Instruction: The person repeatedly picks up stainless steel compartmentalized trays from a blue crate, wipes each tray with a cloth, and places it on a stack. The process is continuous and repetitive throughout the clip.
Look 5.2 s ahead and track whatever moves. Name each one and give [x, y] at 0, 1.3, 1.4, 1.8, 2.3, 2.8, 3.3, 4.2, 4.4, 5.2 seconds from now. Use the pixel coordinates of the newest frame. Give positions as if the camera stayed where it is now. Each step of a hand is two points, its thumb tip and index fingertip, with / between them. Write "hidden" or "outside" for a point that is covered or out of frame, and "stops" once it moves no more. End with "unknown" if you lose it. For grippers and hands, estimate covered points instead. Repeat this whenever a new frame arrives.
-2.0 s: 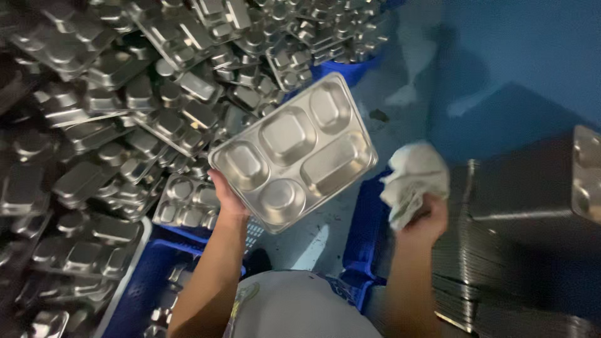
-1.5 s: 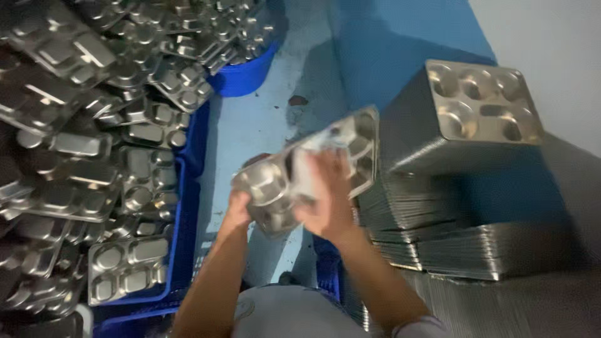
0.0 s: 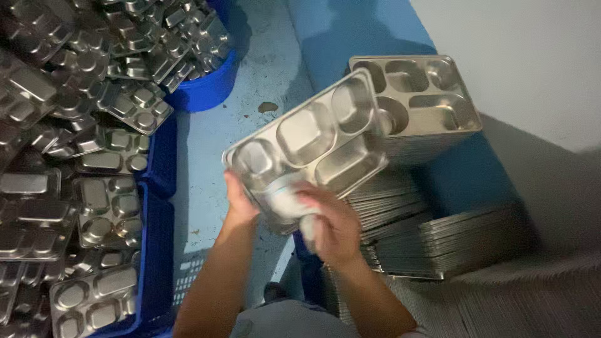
white cleaning cloth: [291, 200] [178, 236] [154, 272] outside outside outside outside [238, 323] [231, 329] outside
left hand: [225, 174]/[264, 150] [177, 234]/[171, 226] [155, 275]/[153, 274] outside outside outside outside outside outside outside
right hand: [314, 209]/[302, 197] [204, 229]/[192, 202] [185, 291]/[154, 258] outside outside outside outside [239, 316]/[244, 316] [228, 319]/[230, 320] outside

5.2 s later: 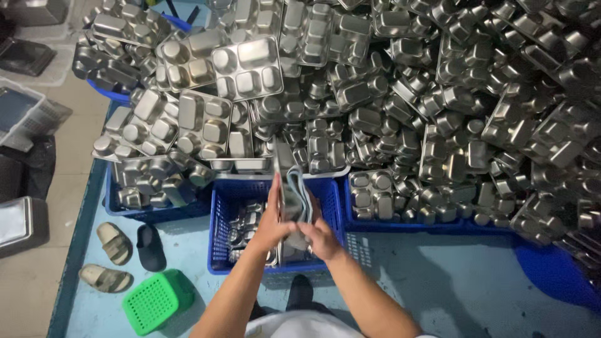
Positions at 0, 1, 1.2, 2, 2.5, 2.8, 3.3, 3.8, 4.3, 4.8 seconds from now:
white cleaning cloth: [297, 199] [267, 240] [273, 240] [308, 212] [273, 247] [298, 276] [338, 186] [348, 181] [358, 206] [342, 201]
steel compartment tray: [284, 195] [265, 174] [276, 170] [275, 179] [275, 167] [256, 159] [274, 181] [282, 198] [290, 199] [313, 208]
left hand: [294, 228]/[279, 178] [247, 207]/[259, 183] [251, 210]/[264, 183] [234, 225]/[254, 189] [242, 215]/[259, 184] [198, 213]/[225, 174] [211, 225]/[241, 180] [223, 231]/[257, 191] [225, 236]/[261, 194] [297, 288]/[312, 212]
right hand: [302, 224]/[300, 191] [280, 256]/[260, 242] [269, 261]/[269, 232] [303, 226]/[317, 192] [270, 265]/[267, 231] [290, 264]/[291, 245] [353, 203]/[354, 175] [356, 183]/[360, 163] [348, 209]/[365, 182] [335, 219]/[345, 185]

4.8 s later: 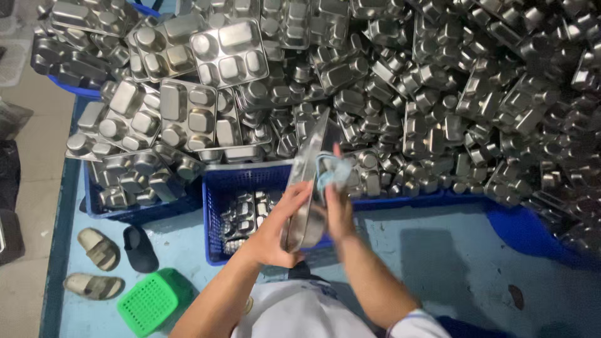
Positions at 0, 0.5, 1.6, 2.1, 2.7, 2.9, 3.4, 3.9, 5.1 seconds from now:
white cleaning cloth: [333, 173] [352, 161] [327, 220] [326, 199] [276, 234] [353, 165] [312, 209] [342, 209] [524, 287]
steel compartment tray: [306, 183] [287, 204] [299, 160] [294, 158] [303, 162] [291, 168] [299, 175] [309, 201] outside
left hand: [298, 255]/[307, 182] [241, 245]/[270, 193] [289, 234]/[311, 184] [263, 185]/[277, 177] [271, 190]/[271, 167] [257, 200]/[263, 177] [257, 207]/[267, 184] [269, 222]/[285, 196] [509, 295]/[511, 286]
right hand: [328, 190]/[334, 159] [355, 130]/[344, 128] [329, 198]/[328, 193] [323, 187]/[331, 186] [286, 214]/[282, 207] [354, 176]/[360, 165] [327, 197]/[327, 188] [337, 199]/[349, 184] [492, 323]/[536, 304]

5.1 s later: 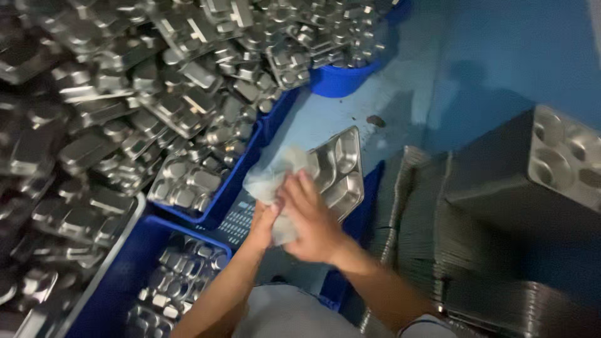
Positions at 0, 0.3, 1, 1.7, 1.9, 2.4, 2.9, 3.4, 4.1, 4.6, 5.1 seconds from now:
white cleaning cloth: [275, 188] [303, 195] [525, 227] [598, 183] [595, 195] outside [395, 152] [186, 270] outside outside outside
steel compartment tray: [324, 178] [342, 161] [418, 143] [572, 179] [586, 183] [588, 177] [593, 195] hidden hidden hidden hidden
left hand: [276, 204]/[284, 183] [301, 187]/[309, 169] [343, 128]/[363, 129] [462, 156]/[476, 157] [485, 174]/[499, 175] [522, 162]/[514, 140] [367, 153]/[381, 137] [173, 274]/[182, 265] outside outside outside
right hand: [291, 232]/[287, 194] [303, 209]/[299, 186] [507, 234]/[537, 230] [528, 191]/outside [535, 169]/[592, 161] outside [423, 138]/[416, 130] [212, 270]/[190, 236] outside outside outside

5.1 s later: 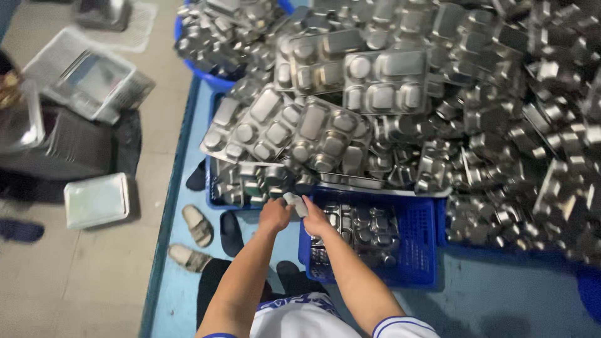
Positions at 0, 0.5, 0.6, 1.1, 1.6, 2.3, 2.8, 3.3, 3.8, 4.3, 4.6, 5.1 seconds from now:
white cleaning cloth: [296, 204] [292, 175] [290, 166] [283, 138] [279, 134] [294, 121] [296, 123] [296, 125] [296, 128] stops
left hand: [292, 204]/[285, 202] [278, 175]/[289, 150] [272, 168]/[281, 155] [267, 121]/[277, 118] [268, 110]/[278, 109] [269, 127]/[291, 98] [273, 127]/[295, 100] [276, 127]/[297, 99] [275, 131]/[298, 104] stops
right hand: [308, 216]/[303, 191] [297, 184]/[295, 172] [291, 175]/[290, 163] [299, 158]/[304, 148] [305, 145]/[308, 142] [281, 137]/[315, 134] [285, 137]/[318, 139] [286, 139]/[319, 143] [289, 142]/[318, 146] stops

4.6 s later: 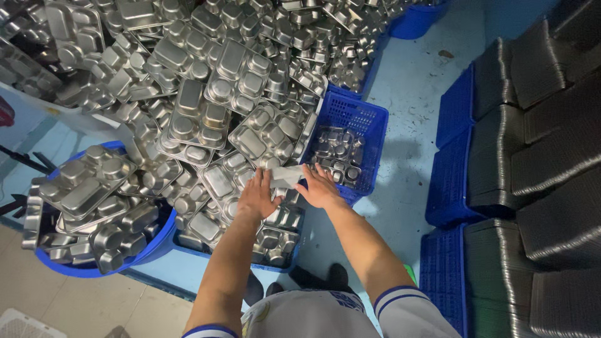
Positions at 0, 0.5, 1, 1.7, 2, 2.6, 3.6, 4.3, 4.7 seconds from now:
white cleaning cloth: [286, 177] [287, 178] [287, 178] [287, 178] [287, 178] [296, 178] [415, 179] [393, 151] [390, 155]
left hand: [281, 198]/[265, 167] [282, 198]/[266, 168] [282, 197]/[266, 169] [280, 198]/[266, 170] [281, 198]/[266, 170] [284, 199]/[276, 167] [424, 191]/[419, 189] [391, 157]/[380, 159] [365, 165]/[365, 166]
right hand: [295, 186]/[305, 164] [296, 187]/[306, 166] [296, 187]/[307, 165] [296, 186]/[306, 166] [296, 187]/[307, 166] [302, 188]/[317, 170] [421, 176]/[413, 179] [398, 152]/[392, 154] [400, 152]/[392, 154]

